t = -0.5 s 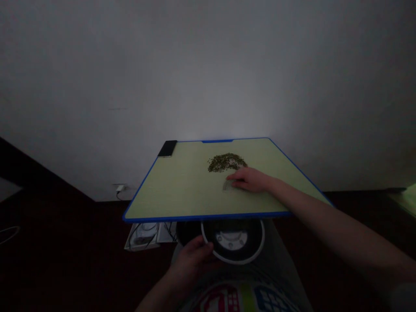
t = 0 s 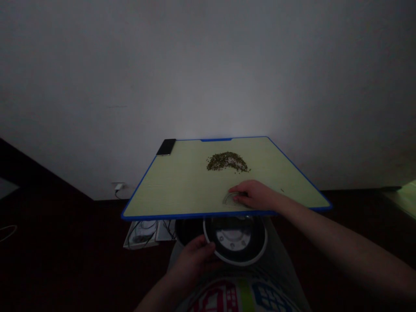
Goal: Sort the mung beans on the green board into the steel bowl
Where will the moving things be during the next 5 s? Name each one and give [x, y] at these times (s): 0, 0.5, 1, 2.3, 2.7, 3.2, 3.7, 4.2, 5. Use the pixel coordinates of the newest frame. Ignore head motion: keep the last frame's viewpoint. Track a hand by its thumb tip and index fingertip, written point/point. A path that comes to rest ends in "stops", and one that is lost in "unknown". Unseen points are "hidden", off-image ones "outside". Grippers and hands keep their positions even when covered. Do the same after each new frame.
clear plastic scraper: [229, 198] [236, 209] [243, 208] [231, 172] [230, 167] [230, 171] [229, 171] [222, 172] [223, 201]
right hand: [235, 198]/[228, 193] [238, 207]/[230, 201] [247, 208]/[237, 200] [233, 168]/[231, 163] [233, 167]/[230, 162] [231, 167]/[227, 162] [230, 169]/[226, 164] [223, 170]/[218, 166] [226, 200]/[218, 196]

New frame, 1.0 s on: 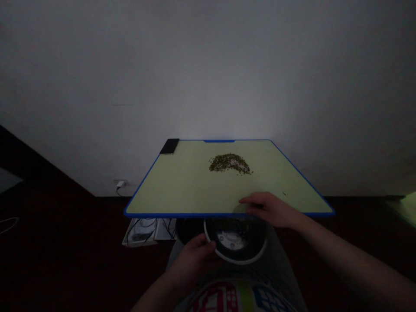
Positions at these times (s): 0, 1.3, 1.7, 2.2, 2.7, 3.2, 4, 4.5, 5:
clear plastic scraper: [243, 210] [232, 174] [232, 169] [232, 173] [231, 173] [223, 174] [224, 202] [226, 205] [233, 212]
right hand: [247, 210]/[238, 202] [234, 170]/[233, 165] [235, 169]/[232, 164] [232, 169]/[229, 164] [232, 170]/[228, 165] [225, 172]/[219, 168] [227, 201]/[218, 197] [230, 204]/[222, 198] [233, 212]/[224, 205]

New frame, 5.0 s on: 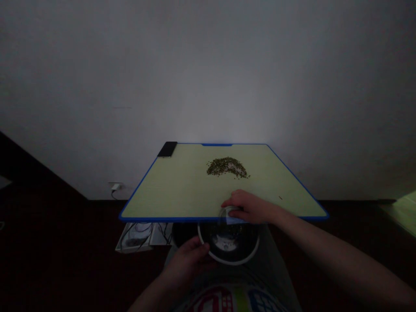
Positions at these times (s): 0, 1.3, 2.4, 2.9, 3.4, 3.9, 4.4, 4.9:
steel bowl: [229, 240] hidden [255, 232] stops
steel bowl with mung beans: [185, 233] [185, 233] [185, 233] [199, 235] [198, 234] [205, 236] [206, 237] [210, 238]
clear plastic scraper: [230, 215] [238, 211] [257, 172] [254, 176] [253, 175] [251, 174] stops
right hand: [230, 215]/[222, 208] [241, 213]/[233, 207] [262, 171]/[258, 167] [259, 175]/[255, 171] [257, 175]/[254, 170] [255, 174]/[252, 170] stops

